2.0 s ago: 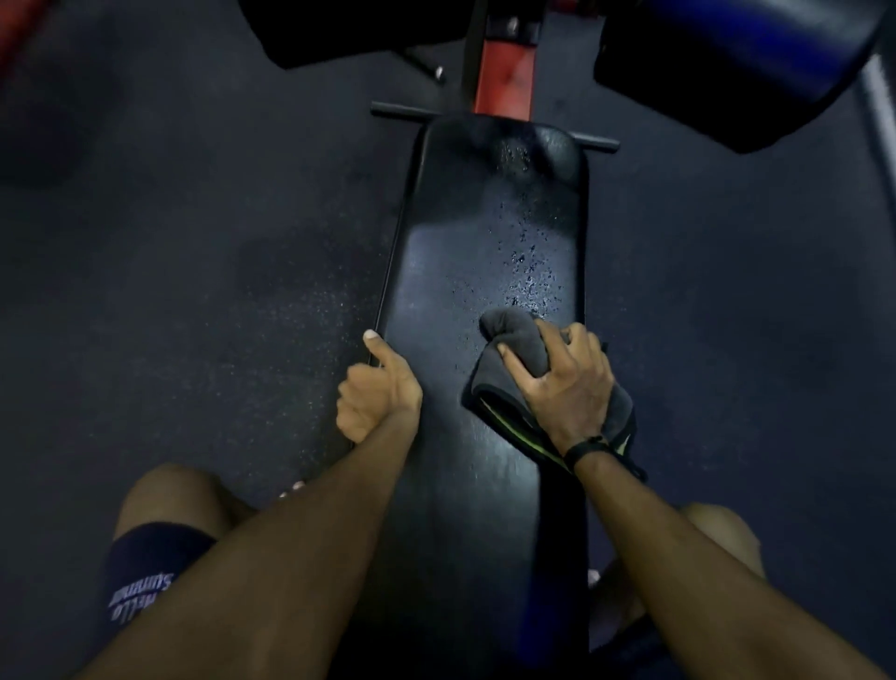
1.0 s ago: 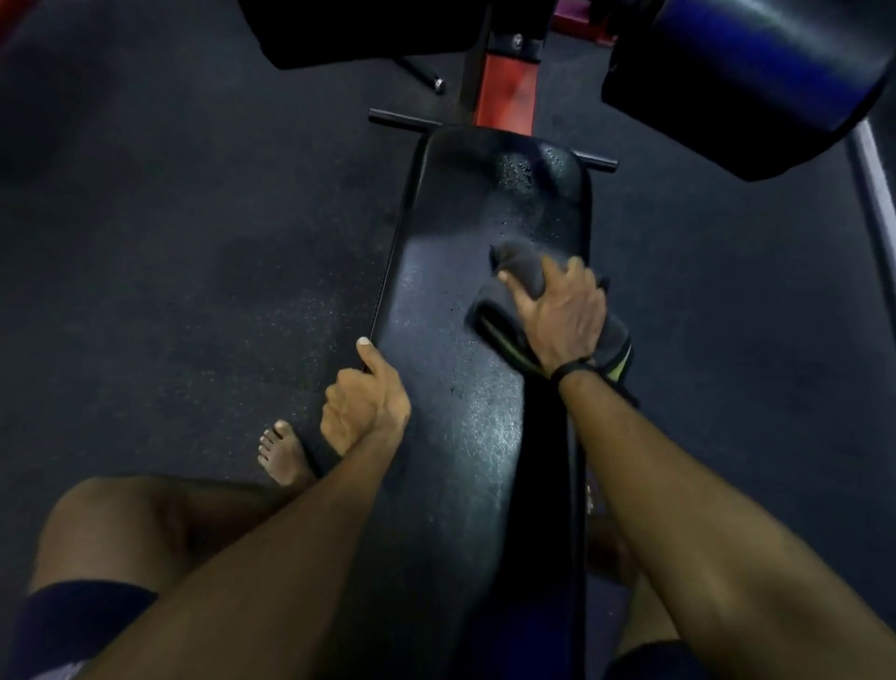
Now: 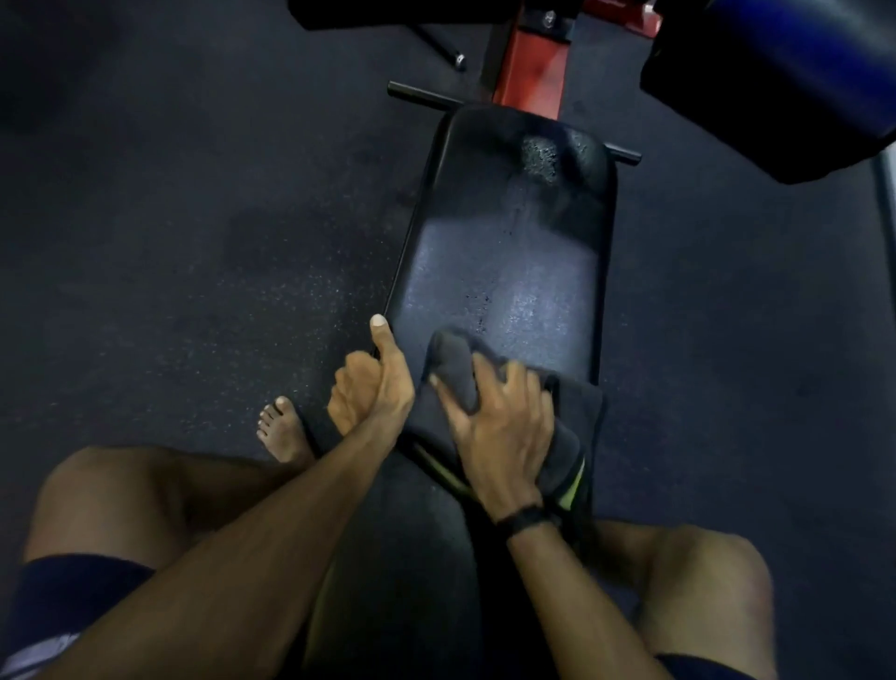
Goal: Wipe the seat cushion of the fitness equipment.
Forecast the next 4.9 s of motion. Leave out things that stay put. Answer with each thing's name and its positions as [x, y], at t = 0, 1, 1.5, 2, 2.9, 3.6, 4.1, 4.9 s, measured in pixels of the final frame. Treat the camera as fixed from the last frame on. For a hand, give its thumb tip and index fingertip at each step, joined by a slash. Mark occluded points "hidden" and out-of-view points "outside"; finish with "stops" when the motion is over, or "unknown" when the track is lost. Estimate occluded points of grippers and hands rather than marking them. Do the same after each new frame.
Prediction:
gray towel with lime-green lining: [504, 421] [462, 474] [437, 286] [445, 250] [468, 312] [498, 358] [532, 461] [551, 327]
left hand: [375, 316]/[376, 365] [313, 311]/[372, 340] [290, 292]/[334, 305] [289, 317]/[335, 327] [360, 254]/[372, 300] [369, 261]/[371, 304] [418, 267]/[386, 306] [424, 260]/[381, 300]
right hand: [446, 383]/[476, 371] [402, 439]/[439, 414] [371, 253]/[404, 246] [385, 219]/[420, 209] [398, 283]/[433, 266] [448, 319]/[478, 318] [476, 423]/[504, 407] [508, 286]/[544, 287]

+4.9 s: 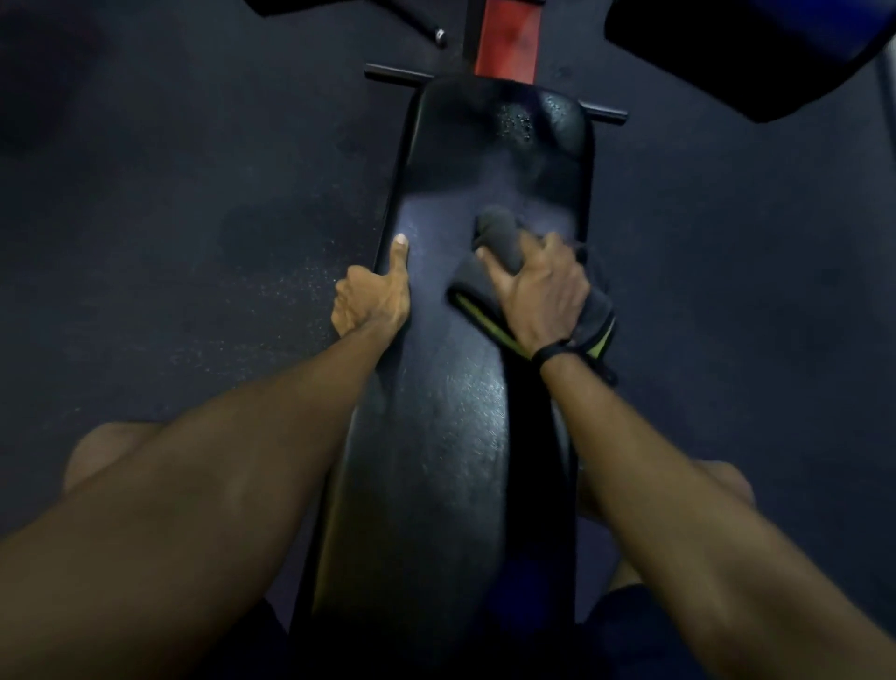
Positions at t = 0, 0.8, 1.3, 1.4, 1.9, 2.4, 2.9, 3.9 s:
gray towel with lime-green lining: [532, 290] [501, 435] [527, 288] [532, 250] [529, 240] [550, 249] [576, 126] [495, 180]
left hand: [401, 234]/[366, 279] [401, 234]/[371, 279] [402, 236]/[376, 284] [402, 236]/[373, 282] [399, 232]/[370, 279] [386, 195]/[377, 240] [384, 192]/[383, 248] [380, 195]/[386, 249]
right hand: [486, 253]/[523, 252] [443, 392]/[477, 382] [479, 243]/[513, 243] [486, 205]/[522, 207] [481, 199]/[515, 202] [515, 202]/[550, 202] [548, 68]/[582, 77] [448, 148]/[478, 148]

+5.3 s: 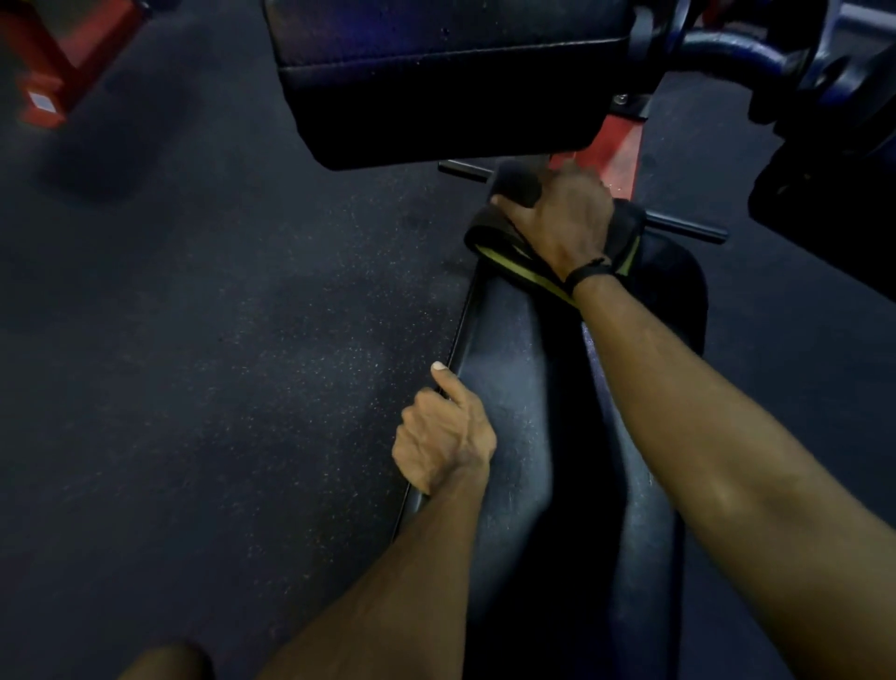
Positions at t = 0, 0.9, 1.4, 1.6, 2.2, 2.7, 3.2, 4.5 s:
gray towel with lime-green lining: [553, 234] [636, 322] [587, 255] [644, 296] [680, 282] [668, 327] [548, 223] [453, 461]
left hand: [430, 360]/[449, 410] [436, 362]/[444, 410] [439, 361]/[441, 406] [439, 360]/[438, 403] [438, 358]/[440, 405] [438, 359]/[449, 413] [443, 358]/[449, 410] [282, 504]/[304, 492]
right hand: [499, 196]/[538, 189] [605, 268]/[640, 281] [543, 211]/[578, 207] [615, 243]/[654, 245] [683, 230]/[716, 238] [666, 285]/[712, 283] [482, 195]/[509, 195] [353, 480]/[399, 461]

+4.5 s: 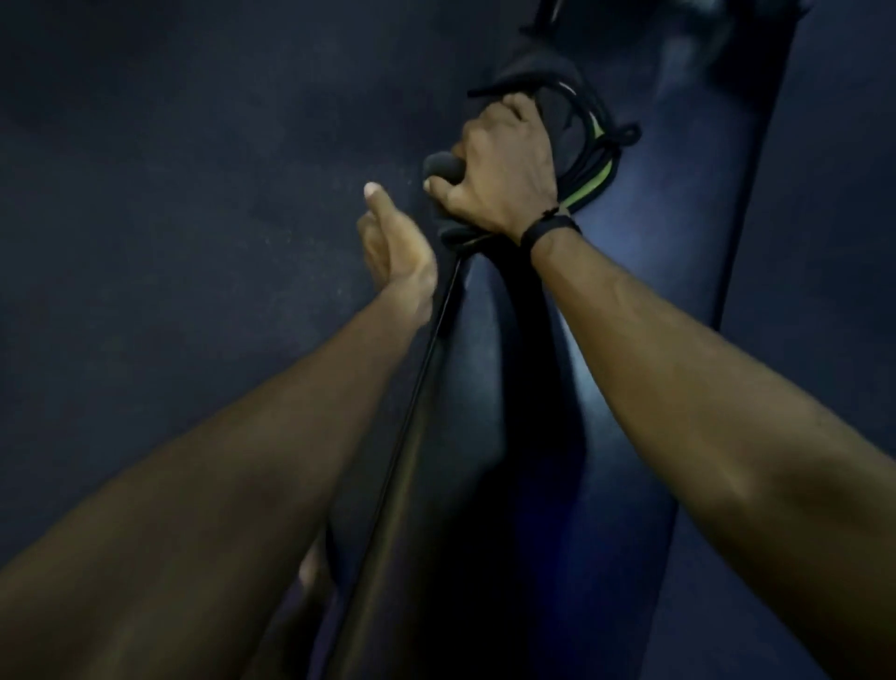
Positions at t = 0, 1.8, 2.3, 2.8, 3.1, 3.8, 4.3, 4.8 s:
gray towel with lime-green lining: [529, 154] hidden hidden [643, 577] [641, 644] [713, 284] [761, 87] [761, 85]

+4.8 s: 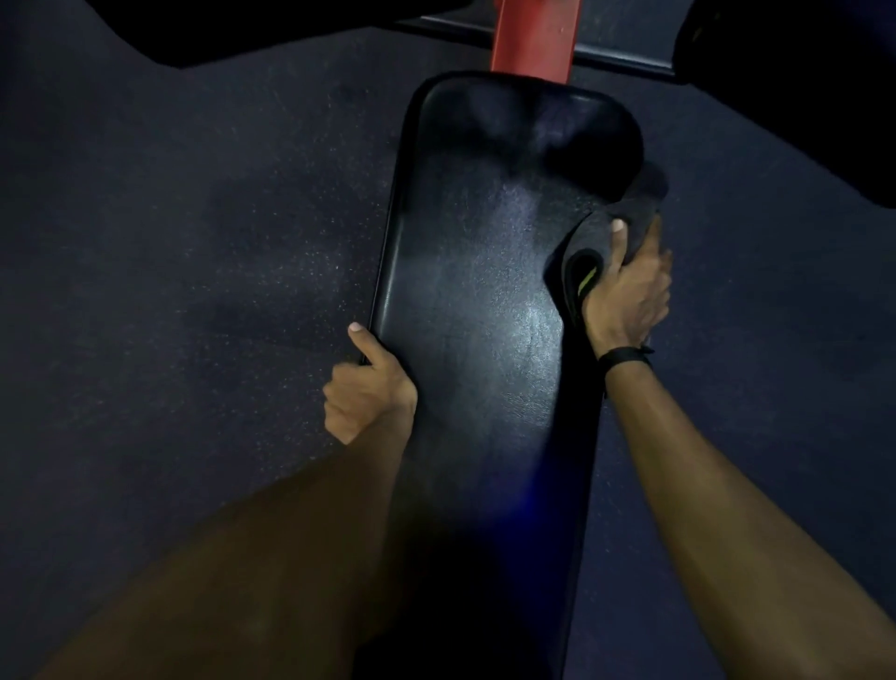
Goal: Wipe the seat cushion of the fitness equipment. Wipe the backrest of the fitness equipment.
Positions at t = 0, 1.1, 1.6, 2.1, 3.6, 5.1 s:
gray towel with lime-green lining: [610, 250] [615, 183] [611, 148] [528, 145] [555, 383] outside
left hand: [353, 323]/[366, 369] [374, 196]/[383, 245] [373, 203]/[392, 248] [367, 201]/[394, 250] [203, 307]/[272, 320] outside
right hand: [626, 222]/[662, 213] [647, 147]/[655, 163] [628, 115]/[652, 109] [467, 101]/[493, 87] [516, 349]/[546, 332] outside

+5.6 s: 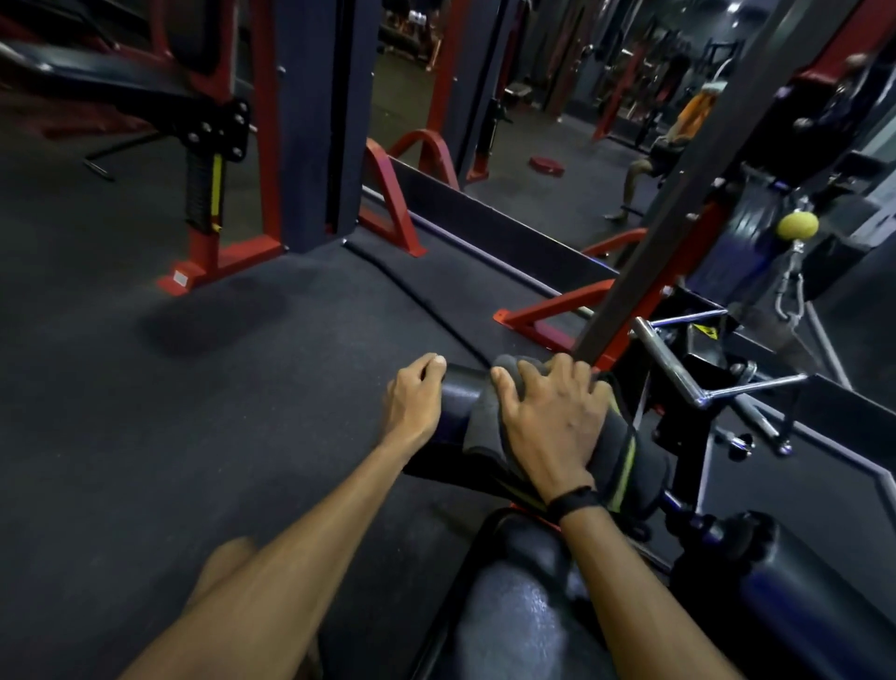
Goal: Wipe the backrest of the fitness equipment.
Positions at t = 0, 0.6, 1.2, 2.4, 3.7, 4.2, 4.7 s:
gray towel with lime-green lining: [557, 437] [560, 437] [527, 432] [548, 444] [512, 435] [557, 452] [514, 438]
left hand: [437, 359]/[450, 375] [409, 385]/[428, 369] [428, 331]/[439, 363] [444, 361]/[439, 355] [433, 377]/[444, 358] [441, 348]/[439, 380] [432, 381]/[433, 373]
right hand: [503, 371]/[526, 385] [526, 368]/[547, 368] [486, 372]/[504, 376] [517, 380]/[540, 377] [460, 363]/[473, 378] [544, 382]/[553, 388] [458, 373]/[471, 377]

